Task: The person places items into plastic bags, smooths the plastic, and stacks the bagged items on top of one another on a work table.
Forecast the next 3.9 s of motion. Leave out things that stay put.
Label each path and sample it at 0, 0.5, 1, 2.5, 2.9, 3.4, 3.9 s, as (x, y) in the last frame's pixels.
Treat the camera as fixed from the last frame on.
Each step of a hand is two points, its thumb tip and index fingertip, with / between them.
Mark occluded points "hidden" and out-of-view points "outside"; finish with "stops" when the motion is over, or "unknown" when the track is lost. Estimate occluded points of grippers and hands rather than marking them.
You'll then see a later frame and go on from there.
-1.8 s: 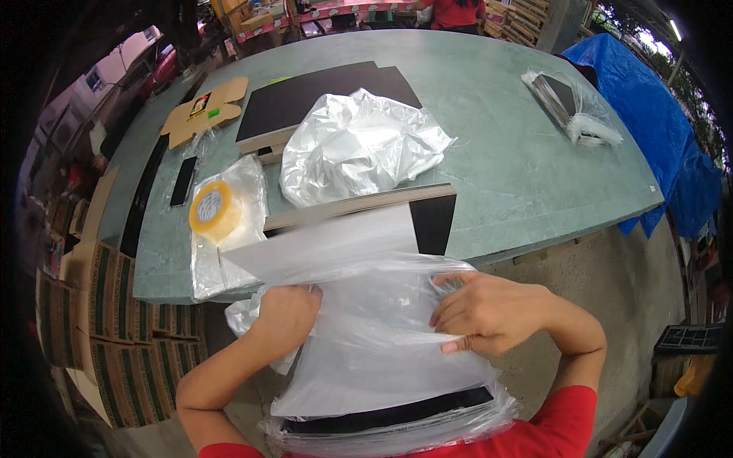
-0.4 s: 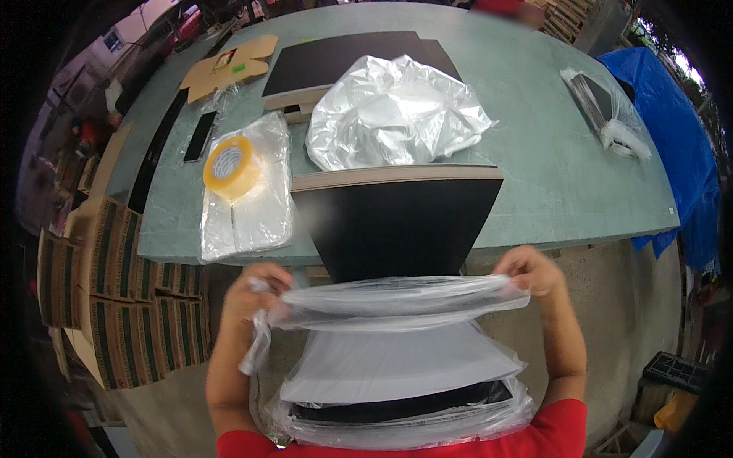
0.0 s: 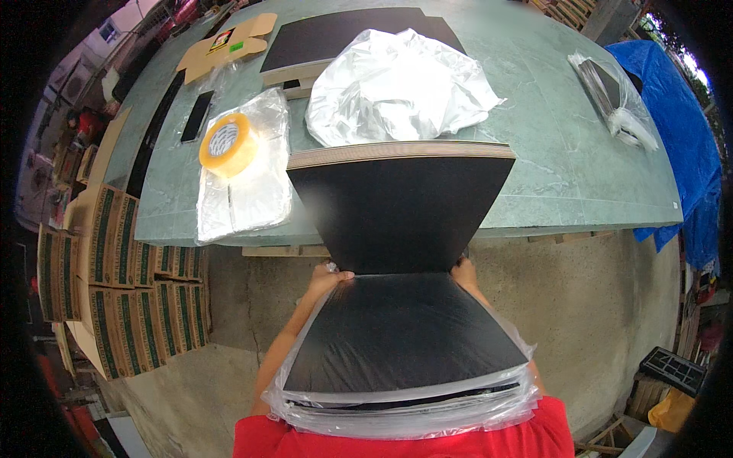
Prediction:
clear plastic bag: (403, 341) (397, 344) (340, 341) (397, 358) stops
black and white board: (403, 338) (397, 344) (341, 341) (396, 358) stops
clear plastic bag: hidden (296, 283) (296, 283) (384, 254) (398, 264) (435, 271) (406, 258)
left hand: (347, 274)/(339, 271) (387, 313)/(390, 306) (363, 281)/(365, 277) (389, 230)/(386, 199) (386, 228)/(380, 209) (366, 259)/(367, 249) (414, 280)/(401, 275)
right hand: (456, 266)/(457, 263) (422, 314)/(411, 304) outside/(504, 435) (448, 305)/(431, 265) (452, 267)/(451, 251) (497, 249)/(486, 246) (456, 260)/(448, 261)

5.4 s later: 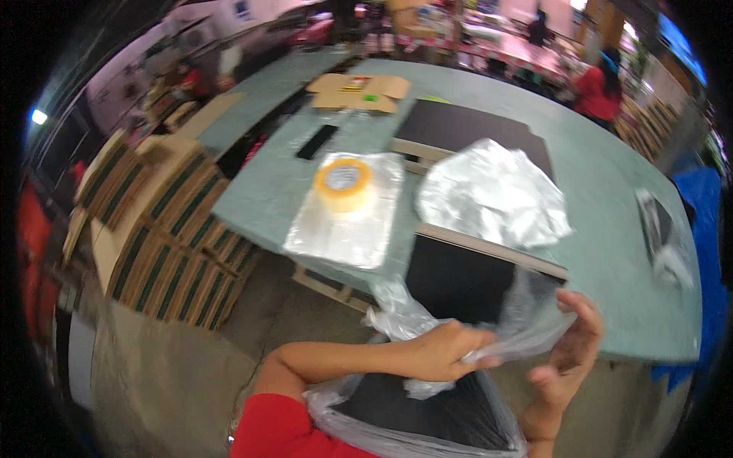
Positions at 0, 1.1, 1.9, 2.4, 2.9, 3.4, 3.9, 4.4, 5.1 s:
clear plastic bag: (470, 326) (438, 315) (456, 304) (436, 363) (460, 355) (423, 402) (436, 406) stops
black and white board: (470, 281) (470, 281) (478, 292) (434, 371) (459, 358) (421, 404) (436, 406) stops
clear plastic bag: hidden hidden hidden hidden hidden (335, 311) (421, 325) (433, 333) (431, 345)
left hand: (485, 369)/(480, 356) (418, 349)/(414, 345) (374, 279)/(411, 256) (361, 341)/(373, 333) (387, 339)/(382, 332) (413, 394)/(413, 391) (475, 278)/(472, 283) (453, 306)/(481, 301) (452, 298)/(466, 309)
right hand: (532, 345)/(535, 341) (531, 338)/(535, 322) (557, 330)/(557, 303) (517, 382)/(508, 370) (480, 371)/(483, 370) (446, 415)/(429, 396) (450, 362)/(448, 358) (468, 357)/(467, 350) (482, 342)/(474, 342)

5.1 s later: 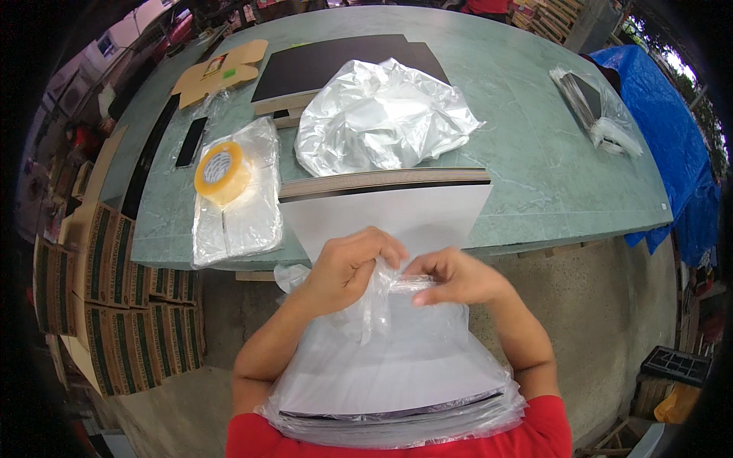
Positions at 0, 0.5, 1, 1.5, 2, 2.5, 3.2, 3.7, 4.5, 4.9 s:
clear plastic bag: (372, 298) (408, 250) (410, 251) (387, 260) (372, 272) (337, 254) (366, 302) (306, 258) (310, 263) (386, 242)
black and white board: (389, 220) (389, 220) (389, 220) (389, 220) (389, 220) (389, 220) (389, 220) (389, 220) (389, 220) (387, 263)
left hand: (355, 250)/(375, 257) (409, 289)/(389, 292) (402, 287)/(380, 284) (343, 262)/(333, 268) (340, 266)/(340, 269) (318, 264)/(312, 256) (333, 293)/(332, 282) (282, 249)/(276, 236) (209, 253)/(212, 243) (264, 255)/(280, 219)
right hand: (417, 283)/(410, 283) (450, 234)/(447, 239) (448, 271)/(448, 275) (442, 270)/(444, 282) (430, 270)/(425, 283) (426, 287)/(424, 292) (418, 345)/(408, 348) (400, 360)/(402, 333) (446, 271)/(434, 246) (508, 245)/(496, 218)

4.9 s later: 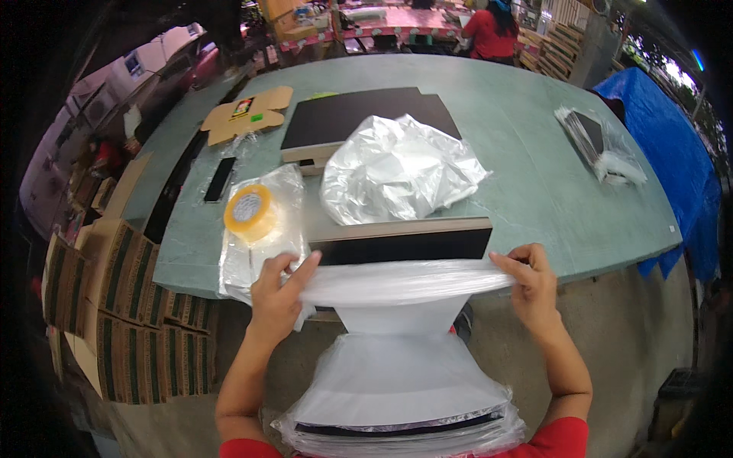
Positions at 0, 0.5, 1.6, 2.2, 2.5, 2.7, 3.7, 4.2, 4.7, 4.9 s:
clear plastic bag: (401, 282) (399, 377) (403, 401) stops
black and white board: (401, 300) (400, 376) (404, 399) stops
clear plastic bag: hidden (316, 322) (358, 321) (390, 323) (403, 333) (399, 322) (397, 315) (436, 305) (416, 357) (409, 340)
left hand: (291, 287)/(309, 257) (341, 337)/(344, 335) (393, 310)/(380, 267) (390, 326)/(384, 288) (413, 322)/(412, 314) (382, 297)/(376, 290) (250, 329)/(252, 331) (428, 344)/(423, 345) (382, 338)/(367, 345) (360, 382)/(345, 369)
right hand: (510, 282)/(497, 258) (453, 331)/(451, 328) (387, 311)/(385, 302) (434, 315)/(428, 303) (416, 323)/(427, 292) (432, 339)/(439, 307) (523, 286)/(517, 294) (443, 310)/(448, 283) (478, 364)/(471, 384) (459, 351)/(464, 335)

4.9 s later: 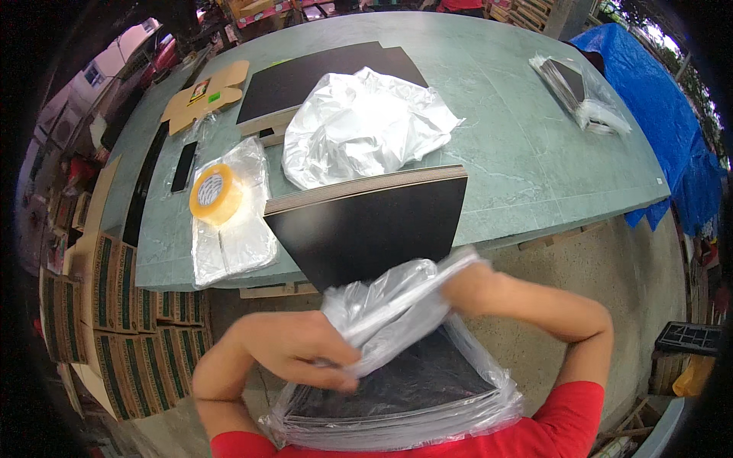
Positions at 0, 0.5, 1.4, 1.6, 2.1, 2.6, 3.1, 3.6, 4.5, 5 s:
clear plastic bag: (389, 309) (377, 273) (390, 299) (302, 288) (367, 265) (389, 328) (396, 336) (387, 360) stops
black and white board: (369, 229) (369, 229) (369, 229) (369, 229) (367, 259) (388, 332) (395, 336) (385, 360) stops
clear plastic bag: hidden hidden hidden hidden hidden hidden hidden (246, 332) (353, 268) (351, 276)
left hand: (338, 366)/(320, 354) (352, 335)/(349, 325) (319, 365)/(307, 359) (217, 261)/(207, 238) (252, 290)/(273, 255) (294, 335)/(308, 322) (332, 307)/(325, 301) (322, 344)/(316, 346) (337, 246)/(329, 256) (333, 256)/(323, 267)
right hand: (445, 315)/(449, 296) (448, 332)/(425, 299) (480, 217)/(471, 195) (435, 261)/(409, 241) (496, 231)/(472, 210) (467, 300)/(456, 293) (453, 273)/(450, 275) (422, 372)/(394, 366) (436, 335)/(438, 330) outside

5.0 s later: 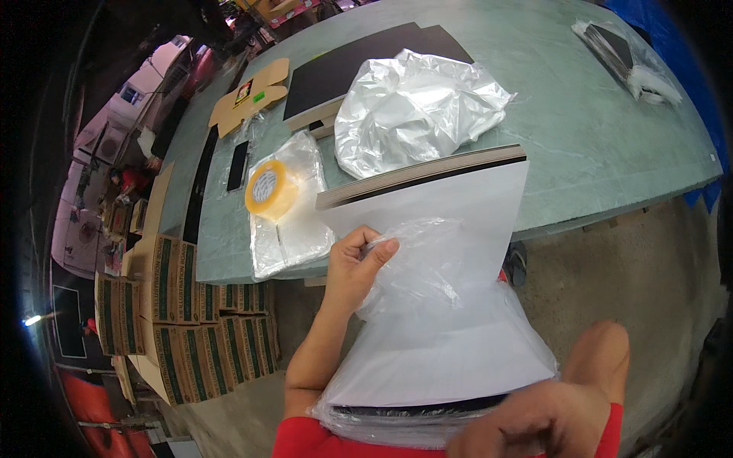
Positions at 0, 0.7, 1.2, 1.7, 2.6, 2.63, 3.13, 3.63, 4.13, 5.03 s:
clear plastic bag: (412, 263) (456, 263) (454, 259) (454, 268) (403, 304) (417, 315) (448, 249) (426, 266) (420, 264) (436, 292)
black and white board: (435, 223) (435, 223) (435, 223) (435, 223) (435, 223) (435, 223) (435, 223) (435, 223) (435, 223) (439, 303)
left hand: (393, 243)/(384, 254) (436, 270)/(422, 266) (459, 272)/(447, 280) (452, 280)/(444, 283) (387, 286)/(393, 284) (390, 292)/(394, 289) (395, 316)/(383, 315) (366, 282)/(368, 260) (345, 293)/(345, 274) (331, 301)/(342, 280)
right hand: outside (478, 247)/(480, 255) (466, 253)/(458, 261) (451, 258)/(449, 264) (461, 349)/(438, 331) (483, 335)/(452, 318) (541, 265)/(526, 240) (543, 337)/(541, 330) (537, 282)/(536, 277) (552, 265)/(542, 260)

